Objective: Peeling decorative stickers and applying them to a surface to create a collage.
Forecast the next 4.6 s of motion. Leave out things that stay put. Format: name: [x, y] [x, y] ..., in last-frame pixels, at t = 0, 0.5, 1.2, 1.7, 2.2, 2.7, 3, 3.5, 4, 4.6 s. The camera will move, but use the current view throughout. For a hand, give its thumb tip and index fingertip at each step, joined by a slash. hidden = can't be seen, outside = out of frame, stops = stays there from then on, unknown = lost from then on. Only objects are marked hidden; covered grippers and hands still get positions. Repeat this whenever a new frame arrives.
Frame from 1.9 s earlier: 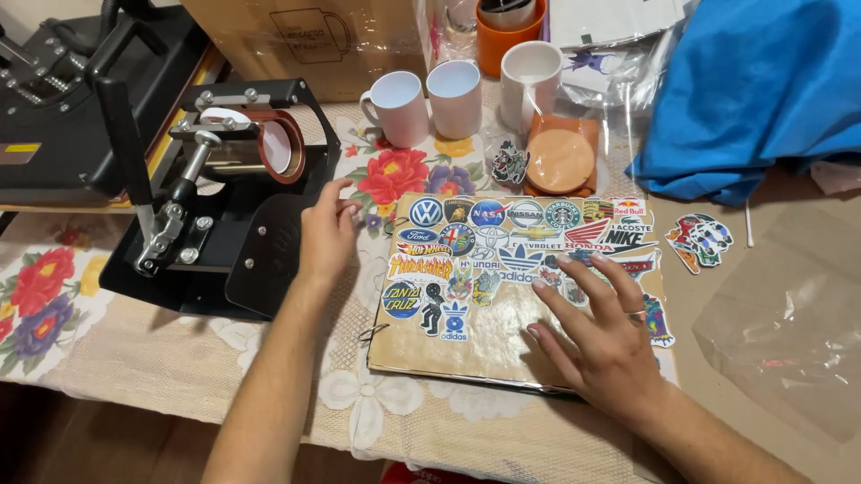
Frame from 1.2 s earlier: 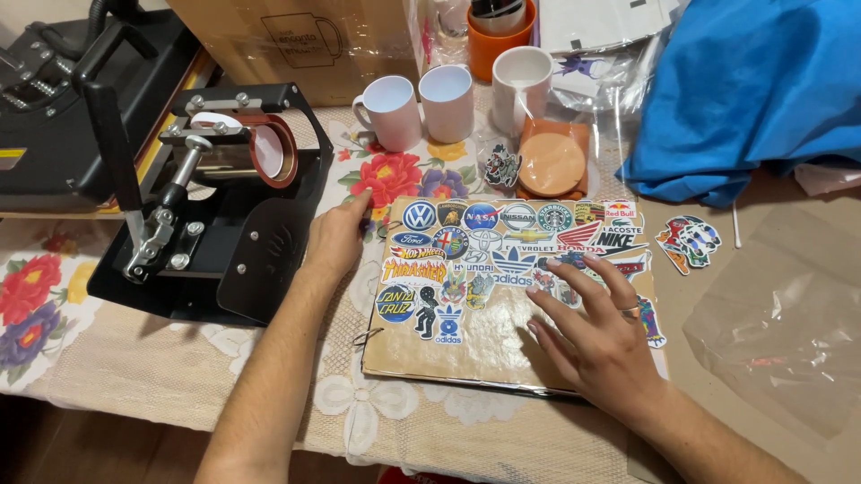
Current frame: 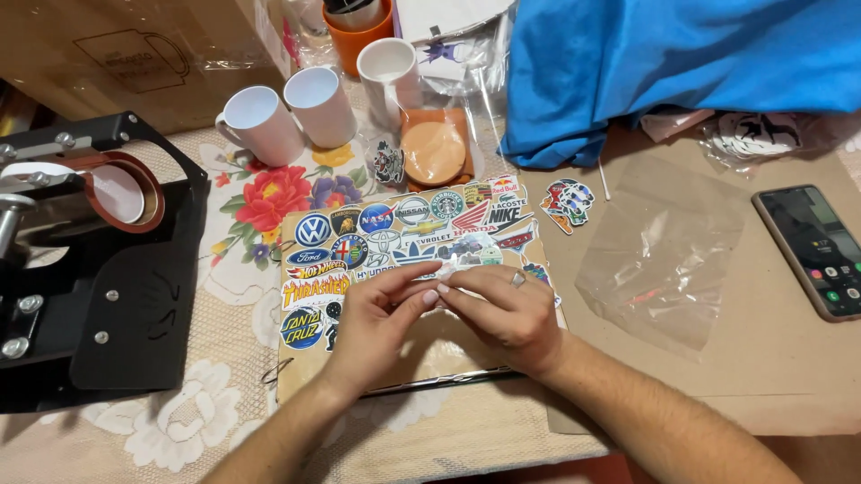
left hand: [438, 295]/[442, 258] [441, 305]/[434, 271] [437, 312]/[432, 292] [252, 268]/[252, 262] [222, 283]/[232, 270] [264, 268]/[270, 262] [365, 348]/[375, 290] [356, 384]/[363, 268] stops
right hand: [445, 295]/[439, 297] [445, 297]/[427, 293] [438, 306]/[436, 299] [452, 310]/[448, 303] [454, 304]/[449, 297] [458, 302]/[449, 297] [463, 280]/[478, 291] [357, 351]/[354, 317] [367, 351]/[364, 304] [365, 326]/[365, 320]

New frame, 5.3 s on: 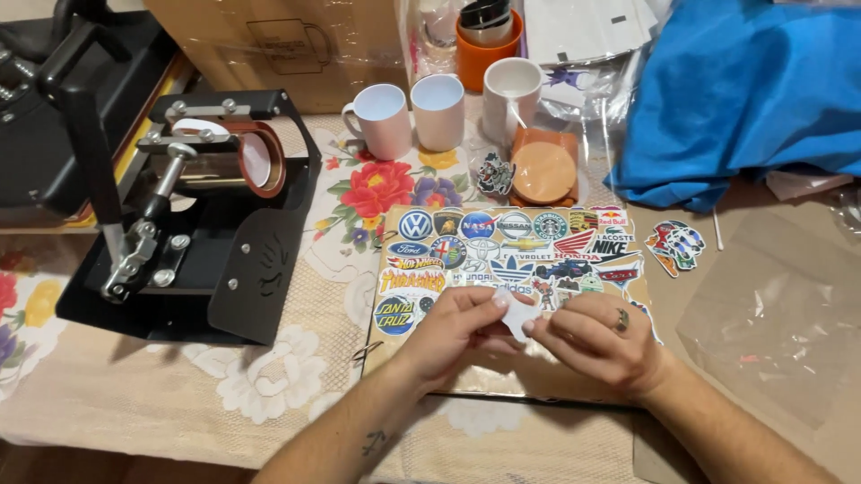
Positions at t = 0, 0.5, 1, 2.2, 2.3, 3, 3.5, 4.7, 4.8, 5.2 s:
small blue Adidas sticker: [518, 317] [514, 311] [518, 318] [523, 321] [526, 324] [532, 323] [530, 323] [598, 302] [683, 252] [683, 250]
left hand: [510, 302]/[530, 305] [510, 315]/[536, 319] [518, 326]/[539, 330] [514, 333]/[523, 325] [517, 337]/[524, 329] [520, 333]/[531, 325] [517, 327]/[524, 328] [542, 343]/[541, 308] [529, 329]/[531, 299] [524, 328]/[528, 311]
right hand: [543, 329]/[533, 325] [533, 323]/[523, 309] [532, 321]/[530, 316] [536, 323]/[532, 319] [537, 328]/[536, 324] [546, 340]/[544, 323] [544, 330]/[545, 326] [614, 281]/[604, 282] [698, 241]/[696, 252] [664, 235]/[680, 214]

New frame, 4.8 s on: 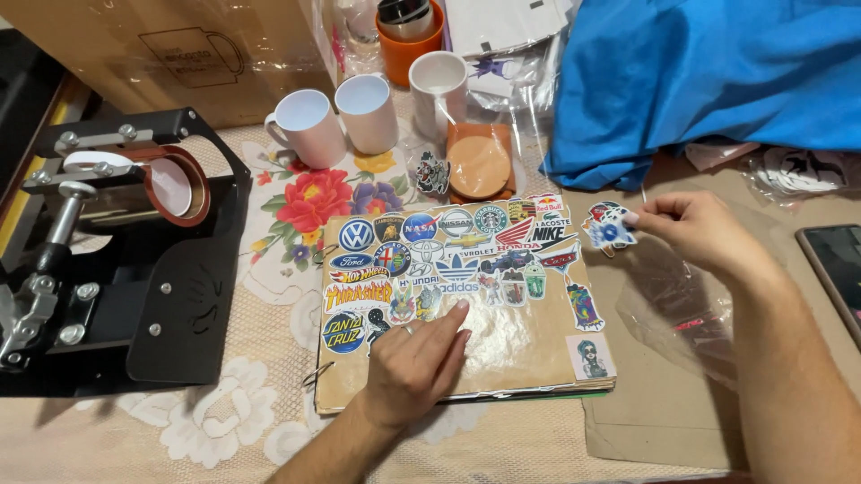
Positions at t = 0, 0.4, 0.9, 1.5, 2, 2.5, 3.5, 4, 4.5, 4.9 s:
black figure sticker: [377, 327] [377, 327] [377, 327] [377, 327] [377, 327] [377, 327] [371, 339] [416, 313] [452, 304] [462, 316]
left hand: [466, 335]/[464, 306] [463, 334]/[465, 315] [412, 332]/[416, 325] [274, 282]/[281, 274] [279, 277]/[284, 267] [271, 277]/[278, 264] [360, 387]/[351, 266] [368, 286]/[398, 284] [452, 307]/[461, 307] [460, 320]/[464, 323]
right hand: [624, 221]/[623, 232] [592, 219]/[605, 197] [433, 329]/[414, 290] [521, 285]/[510, 249] [449, 346]/[435, 322] [373, 354]/[378, 306] [376, 321]/[378, 319] [458, 325]/[442, 329] [472, 319]/[471, 303] [473, 319]/[472, 311]

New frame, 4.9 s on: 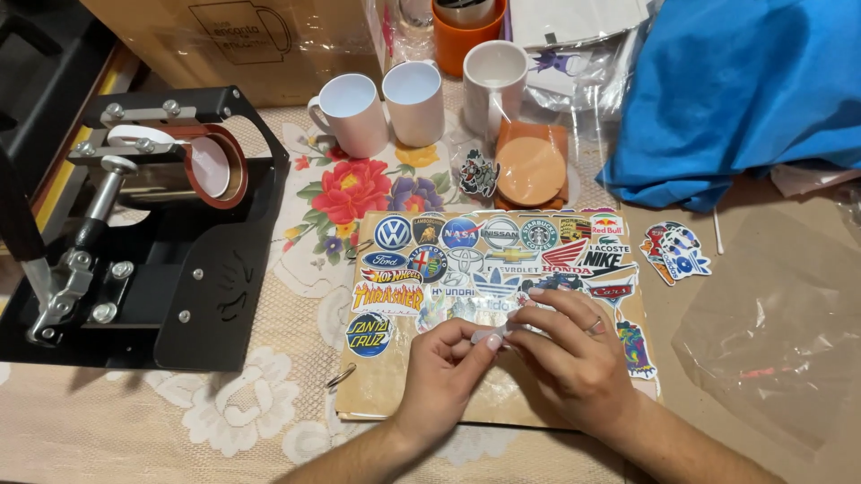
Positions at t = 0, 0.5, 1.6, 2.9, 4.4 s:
black figure sticker: [499, 335] [494, 332] [500, 327] [676, 247] [676, 247]
left hand: [497, 339]/[500, 342] [492, 334]/[490, 339] [487, 336]/[491, 324] [376, 389]/[365, 278] [379, 392]/[346, 267]
right hand: [514, 343]/[512, 334] [530, 334]/[522, 338] [573, 297]/[551, 302] [496, 287]/[468, 282] [371, 328]/[382, 326]

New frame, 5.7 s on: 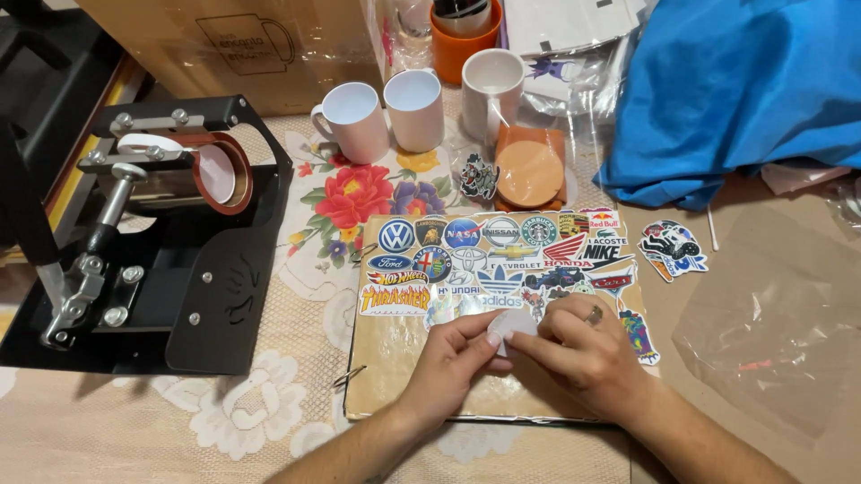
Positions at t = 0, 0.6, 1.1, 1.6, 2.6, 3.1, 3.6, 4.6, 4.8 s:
round Santa Cruz sticker: [511, 329] [513, 334] [518, 332] [524, 355] [453, 319] [329, 303] stops
cartoon rabbit sticker: [440, 312] [440, 312] [440, 312] [440, 312] [440, 312] [440, 312] [440, 312] [450, 318] [479, 328]
left hand: [500, 336]/[514, 312] [502, 339]/[514, 317] [506, 337]/[503, 321] [505, 377]/[512, 378] [461, 323]/[458, 296] [324, 309]/[308, 293] [446, 380]/[429, 249] [397, 329]/[442, 251] [470, 322]/[483, 298]
right hand: [528, 343]/[509, 334] [530, 330]/[525, 339] [595, 274]/[573, 286] [558, 309]/[550, 307] [576, 285]/[561, 311] [555, 300]/[548, 315] [454, 329]/[455, 281] [482, 324]/[466, 324] [508, 345]/[497, 342]

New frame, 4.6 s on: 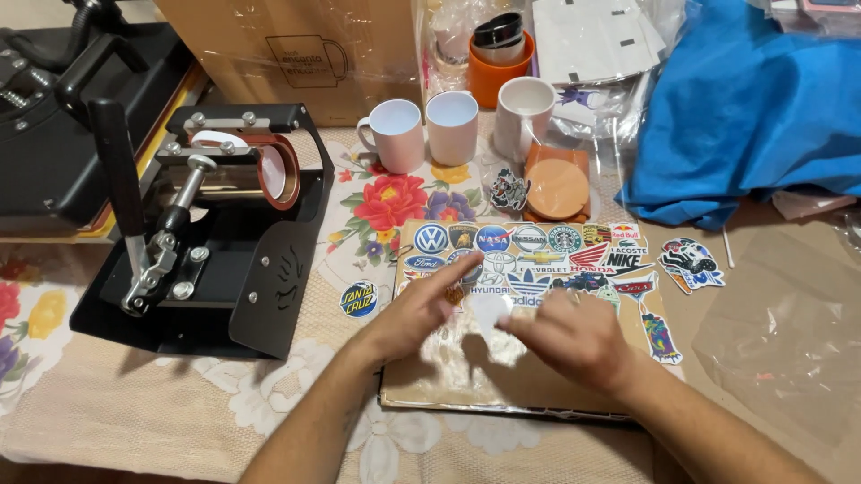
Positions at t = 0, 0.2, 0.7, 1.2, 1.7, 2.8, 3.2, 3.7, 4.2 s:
cartoon rabbit sticker: [487, 313] [513, 326] [516, 318] [519, 326] [520, 318] [699, 260] stops
square portrait sticker: [667, 391] [667, 391] [667, 391] [667, 391] [667, 391] [667, 391] [667, 391] [666, 397] [652, 375]
left hand: [449, 313]/[478, 253] [503, 319]/[514, 300] [512, 326]/[505, 326] [518, 332]/[513, 339] [502, 321]/[497, 320] [685, 253]/[689, 224] [601, 415]/[646, 325] [605, 419]/[653, 335] [599, 329]/[621, 332]
right hand: [518, 319]/[503, 318] [541, 340]/[532, 337] [529, 330]/[530, 319] [531, 331]/[536, 331] [565, 314]/[552, 315] [743, 341]/[720, 343] [680, 413]/[659, 376] [670, 401]/[690, 398] [674, 398]/[672, 387]

